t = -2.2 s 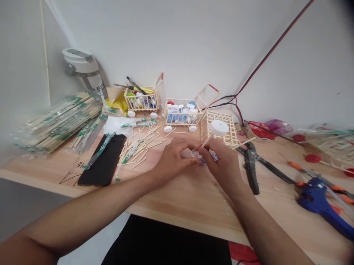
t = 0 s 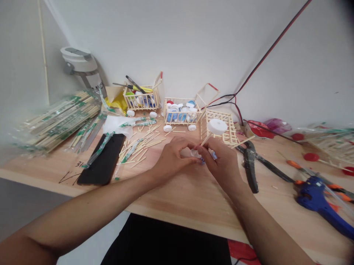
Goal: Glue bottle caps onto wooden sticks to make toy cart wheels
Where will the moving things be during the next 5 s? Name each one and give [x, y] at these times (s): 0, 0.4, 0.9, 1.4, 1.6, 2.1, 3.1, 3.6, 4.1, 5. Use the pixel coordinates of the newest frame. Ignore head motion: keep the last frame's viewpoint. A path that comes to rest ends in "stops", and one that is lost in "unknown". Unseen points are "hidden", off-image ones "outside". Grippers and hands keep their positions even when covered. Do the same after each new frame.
wooden stick with white cap wheel: [210, 135] [210, 135] [208, 135] [202, 137] [202, 138] [202, 138] stops

